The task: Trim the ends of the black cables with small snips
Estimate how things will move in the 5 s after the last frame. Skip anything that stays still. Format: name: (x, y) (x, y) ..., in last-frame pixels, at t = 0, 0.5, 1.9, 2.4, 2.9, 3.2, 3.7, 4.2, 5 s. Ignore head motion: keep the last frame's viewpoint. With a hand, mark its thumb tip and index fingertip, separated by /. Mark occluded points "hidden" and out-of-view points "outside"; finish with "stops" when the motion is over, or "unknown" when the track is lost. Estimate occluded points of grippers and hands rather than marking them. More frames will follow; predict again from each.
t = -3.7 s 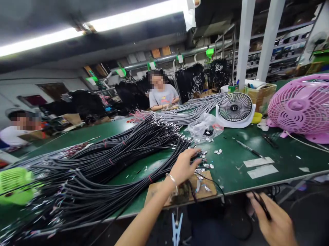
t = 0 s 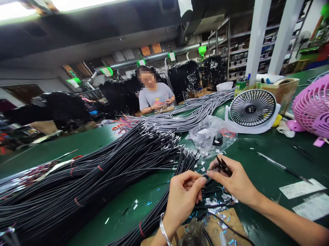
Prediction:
small black snips: (224, 166) (217, 166) (221, 162) (217, 169) (222, 168) (232, 155) (227, 170) (222, 177) (229, 157)
small black cable bundle with red tie: (142, 229) (142, 230) hidden hidden (197, 173) (161, 225) (143, 235) (165, 215) (158, 220)
left hand: (207, 178)/(205, 186) (204, 177)/(204, 179) unknown
right hand: (208, 171)/(211, 172) (205, 174)/(212, 173) (211, 167)/(213, 163) (205, 184)/(211, 179) (210, 173)/(213, 172) (220, 152)/(219, 156) (208, 171)/(210, 169) (219, 178)/(211, 178) (220, 158)/(218, 161)

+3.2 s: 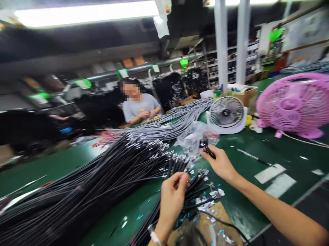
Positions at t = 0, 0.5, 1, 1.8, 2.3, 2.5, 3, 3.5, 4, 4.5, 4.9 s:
small black snips: (209, 152) (206, 164) (203, 172) (208, 153) (204, 164) (203, 166) (205, 163) (206, 165) (205, 162) (206, 167) (205, 174)
small black cable bundle with red tie: (149, 229) (131, 243) (153, 219) (146, 225) (130, 242) (130, 242) (132, 240) (132, 241) stops
left hand: (188, 174)/(188, 185) (187, 174)/(188, 186) (190, 176)/(189, 185) (189, 179)/(188, 187) (187, 177)/(186, 183) (187, 177)/(187, 182) (187, 178)/(184, 184) (188, 179)/(186, 185) (186, 179)/(189, 190) (187, 178)/(187, 193) (185, 174)/(186, 187)
right hand: (200, 151)/(200, 154) (190, 169)/(192, 166) (201, 174)/(194, 175) (201, 156)/(200, 159) (193, 168)/(192, 170) (193, 168)/(192, 171) (192, 174)/(193, 175) (193, 172)/(194, 175) (194, 172)/(192, 172) (194, 172)/(194, 173) (196, 171)/(193, 172)

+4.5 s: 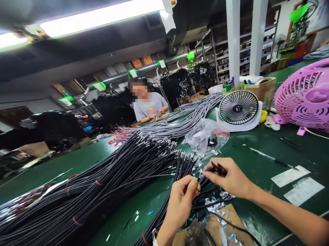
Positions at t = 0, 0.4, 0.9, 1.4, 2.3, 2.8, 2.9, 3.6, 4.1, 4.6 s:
small black snips: (218, 169) (218, 177) (214, 169) (214, 166) (216, 183) (220, 169) (218, 177) (225, 155) (211, 178) hidden
left hand: (198, 179)/(198, 195) (196, 175)/(196, 188) (200, 179)/(197, 188) (199, 181)/(196, 166) (199, 188)/(203, 194) (193, 184)/(190, 180) (195, 184)/(189, 177) (194, 174)/(200, 181) (185, 181)/(186, 181) (180, 184)/(181, 186)
right hand: (205, 174)/(205, 175) (208, 173)/(205, 174) (203, 173)/(204, 176) (203, 178)/(203, 180) (206, 185)/(197, 181) (209, 171)/(206, 175) (207, 176)/(201, 175) (216, 155)/(212, 153) (214, 179)/(210, 180) (215, 181)/(213, 186)

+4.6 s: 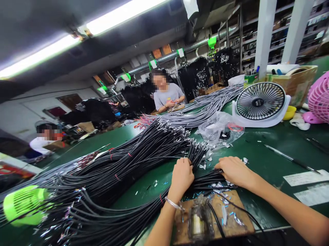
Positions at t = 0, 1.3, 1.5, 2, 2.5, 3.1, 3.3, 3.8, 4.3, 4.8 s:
small black snips: hidden (221, 162) (226, 158) (221, 164) (221, 160) (223, 162) (226, 159) (225, 159) (232, 143) (226, 160)
small black cable bundle with red tie: (161, 200) (160, 195) (159, 194) (159, 192) (160, 192) (161, 192) (160, 192) (160, 193) stops
left hand: (191, 166)/(192, 168) (207, 160)/(211, 169) (206, 159)/(211, 165) (204, 156)/(208, 165) (205, 160)/(210, 165) (205, 162)/(207, 173) (206, 162)/(207, 179) (212, 164)/(209, 172) (213, 169)/(212, 174) (209, 164)/(210, 166)
right hand: (223, 169)/(221, 173) (214, 159)/(205, 150) (212, 157)/(205, 151) (212, 163)/(205, 150) (214, 159)/(207, 155) (214, 161)/(208, 159) (214, 164)/(209, 156) (213, 158)/(217, 164) (221, 149)/(222, 152) (216, 159)/(212, 159)

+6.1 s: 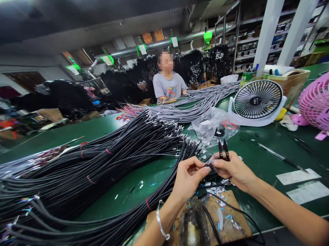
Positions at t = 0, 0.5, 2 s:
small black snips: (224, 151) (220, 166) (223, 166)
left hand: (212, 168)/(204, 174) (199, 167)/(204, 171) (202, 164)/(204, 169)
right hand: (210, 162)/(211, 163) (206, 171)/(213, 180) (211, 162)/(205, 160)

